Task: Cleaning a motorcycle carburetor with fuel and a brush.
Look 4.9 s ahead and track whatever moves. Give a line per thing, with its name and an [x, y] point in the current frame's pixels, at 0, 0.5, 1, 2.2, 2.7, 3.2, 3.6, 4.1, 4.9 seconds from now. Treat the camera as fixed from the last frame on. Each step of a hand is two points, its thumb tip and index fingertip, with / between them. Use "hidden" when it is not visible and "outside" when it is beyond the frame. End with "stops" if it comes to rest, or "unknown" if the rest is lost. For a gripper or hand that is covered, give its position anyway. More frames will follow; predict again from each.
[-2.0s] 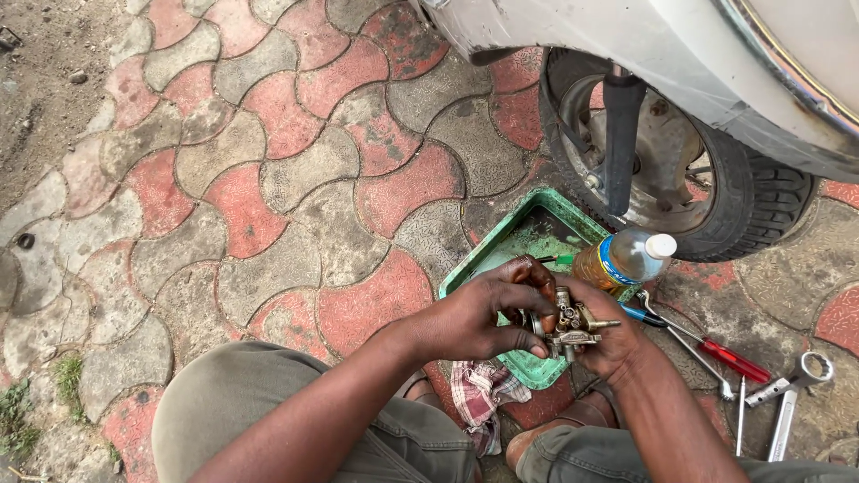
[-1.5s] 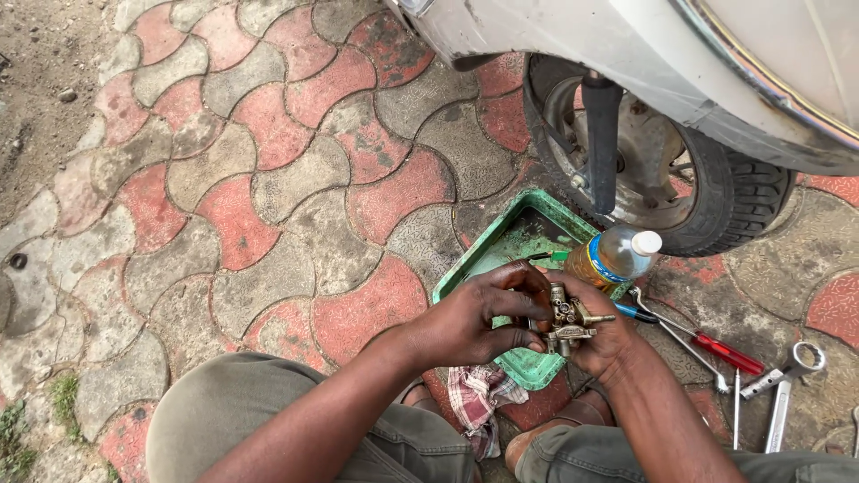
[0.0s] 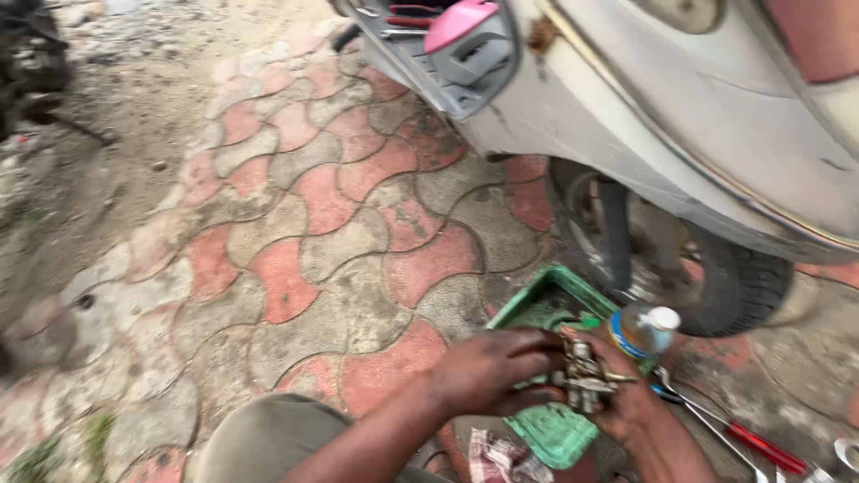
metal carburetor with green connector: [582, 377] [583, 374] [583, 372] [585, 384] [528, 366] [510, 366] [481, 312] [479, 312] [494, 342]
blue-handled paintbrush: [663, 392] [663, 392] [663, 392] [663, 392] [663, 392] [663, 392] [663, 392] [600, 374] [565, 360]
left hand: [565, 399]/[562, 358] [553, 380]/[569, 363] [559, 410]/[570, 382] [553, 409]/[568, 373] [514, 338]/[533, 335] [499, 319]/[527, 353] [469, 290]/[495, 315] [465, 266]/[487, 277] [489, 308]/[503, 337]

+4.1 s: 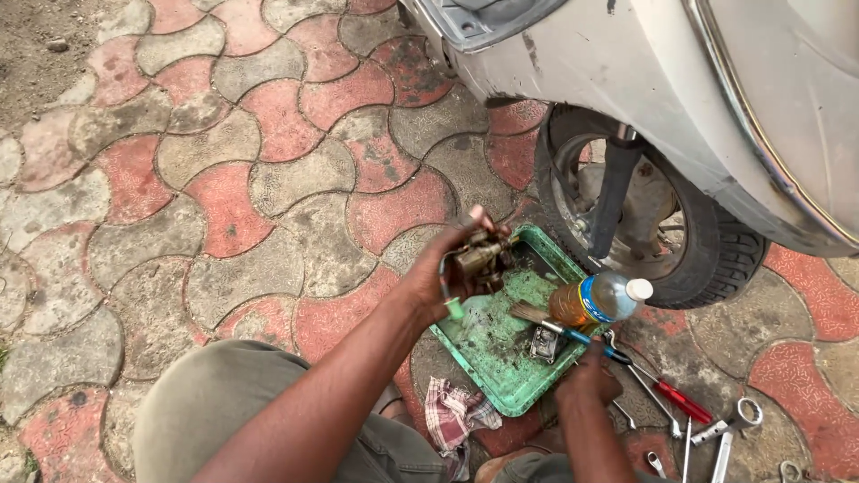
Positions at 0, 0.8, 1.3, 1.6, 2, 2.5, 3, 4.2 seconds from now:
metal carburetor with green connector: [481, 262] [475, 292] [472, 292] [474, 285] [467, 285] [464, 279] [447, 260] [470, 282]
blue-handled paintbrush: [565, 331] [547, 324] [526, 328] [518, 318] [530, 317] [524, 311] [490, 358] [500, 359]
left hand: [474, 211]/[493, 225] [476, 258]/[486, 288] [458, 261]/[481, 267] [456, 264]/[467, 270] [455, 262]/[465, 260] [444, 264]/[462, 271] [432, 233]/[461, 241] [456, 244]/[486, 267]
right hand: [594, 336]/[591, 347] [515, 313]/[525, 304] [500, 298]/[510, 283] [504, 297]/[512, 287] [500, 304]/[503, 293] [509, 296]/[511, 283] [487, 342]/[488, 323] [549, 396]/[540, 377]

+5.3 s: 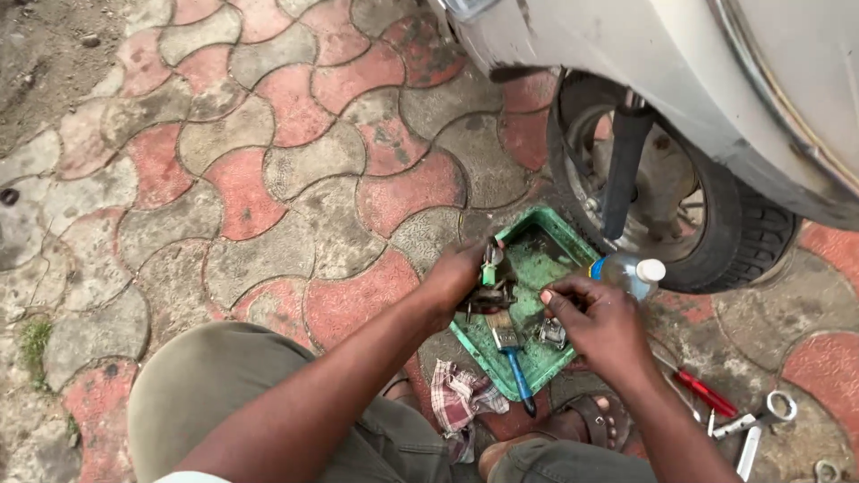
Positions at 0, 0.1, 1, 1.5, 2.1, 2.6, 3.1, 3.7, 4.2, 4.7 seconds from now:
metal carburetor with green connector: [491, 283] [485, 285] [499, 282] [496, 276] [500, 291] [507, 293] [499, 295] [495, 294] [499, 295] [490, 289]
thin metal wire pick: [529, 294] [520, 305] hidden hidden hidden hidden hidden hidden hidden [562, 287]
left hand: [485, 250]/[501, 270] [489, 247]/[507, 257] [503, 245]/[505, 265] [498, 247]/[509, 259] [496, 251]/[506, 260] [498, 254]/[502, 270] [481, 253]/[499, 275] [463, 258]/[491, 271] [471, 260]/[491, 268] [478, 245]/[505, 260]
right hand: [551, 302]/[550, 299] [541, 309]/[541, 302] [522, 306]/[524, 301] [522, 307]/[527, 310] [520, 314]/[530, 313] [527, 315]/[533, 308] [528, 314]/[531, 302] [514, 312]/[522, 307] [524, 312]/[528, 303] [545, 287]/[548, 282]

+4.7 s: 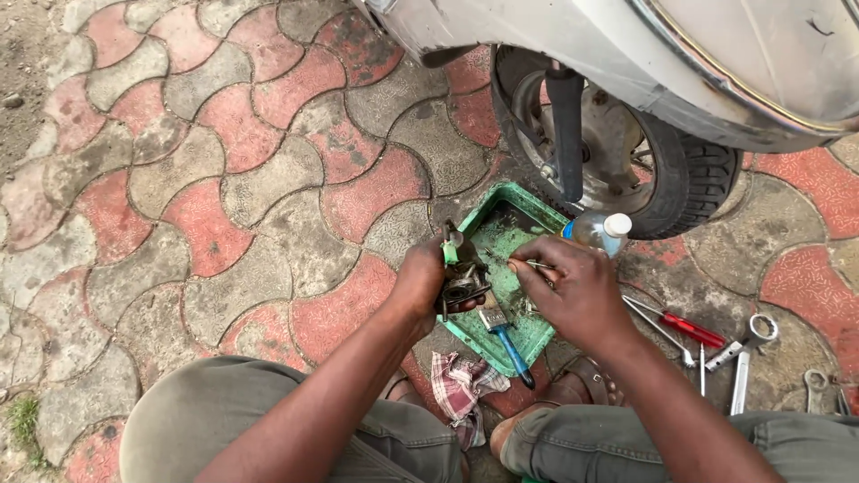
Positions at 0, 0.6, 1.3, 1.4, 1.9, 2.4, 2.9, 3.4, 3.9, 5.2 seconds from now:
left hand: [442, 235]/[471, 245] [462, 237]/[482, 260] [467, 238]/[487, 260] [462, 236]/[484, 251] [464, 238]/[480, 264] [467, 232]/[480, 264] [464, 229]/[474, 262] [453, 222]/[472, 252] [463, 223]/[467, 260] [458, 218]/[471, 256]
right hand: [513, 265]/[516, 261] [496, 291]/[508, 291] [500, 293]/[514, 294] [499, 288]/[511, 288] [501, 292]/[504, 286] [504, 288]/[508, 284] [502, 292]/[503, 284] [479, 331]/[472, 320] [498, 294]/[497, 284] [496, 298]/[497, 291]

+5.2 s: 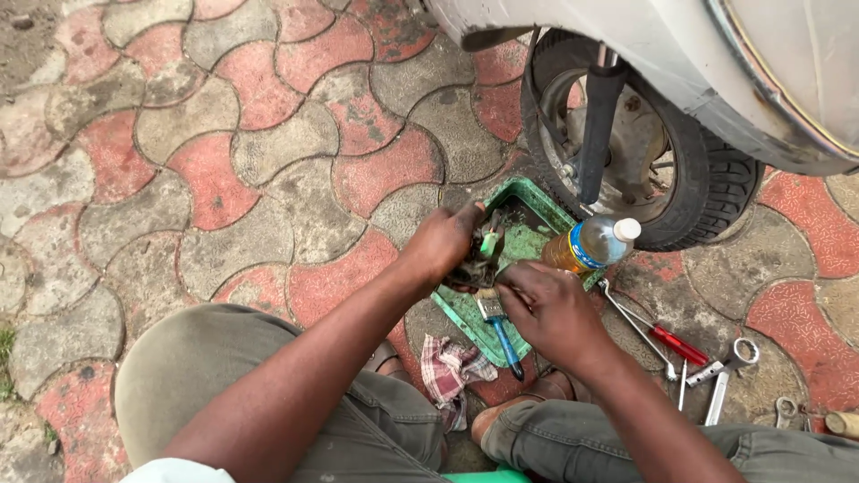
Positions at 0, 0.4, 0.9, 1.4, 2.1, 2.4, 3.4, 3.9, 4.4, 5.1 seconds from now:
metal carburetor with green connector: [478, 259] [480, 255] [477, 254] [503, 261] [505, 260] [506, 262] [489, 246] [500, 253] [499, 250] [473, 245]
thin metal wire pick: hidden hidden [507, 272] hidden hidden hidden [527, 253] hidden hidden [545, 225]
left hand: [474, 201]/[482, 241] [479, 199]/[479, 245] [475, 201]/[485, 238] [509, 224]/[498, 254] [491, 221]/[486, 244] [492, 227]/[487, 250] [479, 214]/[485, 237] [481, 224]/[486, 239] [481, 225]/[488, 237] [458, 207]/[484, 225]
right hand: [504, 284]/[506, 277] [502, 297]/[509, 292] [519, 284]/[516, 282] [529, 290]/[518, 274] [527, 279]/[528, 272] [517, 291]/[513, 275] [530, 261]/[534, 259] [520, 256]/[526, 250] [518, 255]/[526, 257] [561, 236]/[557, 228]

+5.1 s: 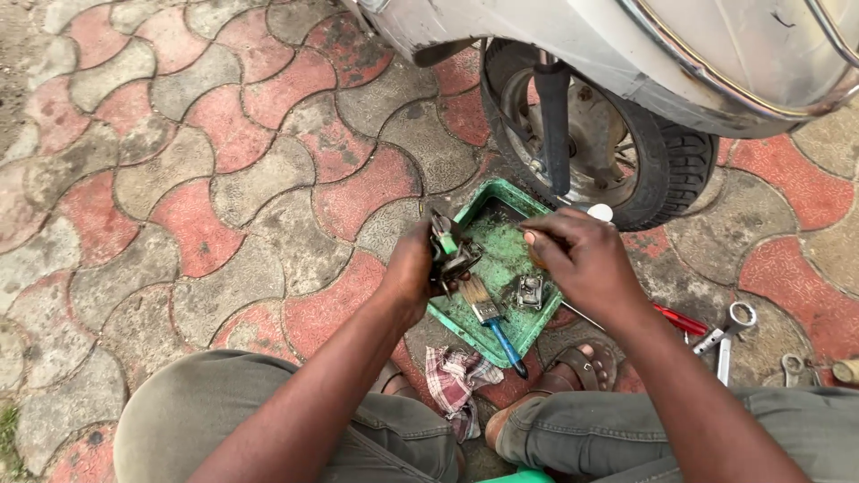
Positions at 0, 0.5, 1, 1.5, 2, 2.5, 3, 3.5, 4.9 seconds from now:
thin metal wire pick: [513, 227] [500, 243] [487, 260] [475, 276] hidden hidden hidden hidden [484, 257]
left hand: [429, 221]/[457, 234] [440, 216]/[461, 239] [448, 232]/[460, 249] [444, 221]/[458, 243] [450, 226]/[459, 258] [430, 229]/[443, 239] [430, 229]/[444, 238] [432, 231]/[435, 239] [414, 221]/[441, 230]
right hand: [529, 235]/[525, 228] [488, 279]/[489, 268] [478, 297]/[480, 286] [486, 282]/[488, 277] [486, 276]/[491, 272] [482, 278]/[488, 278] [487, 263]/[486, 255] [494, 268]/[488, 257] [495, 265]/[495, 267]

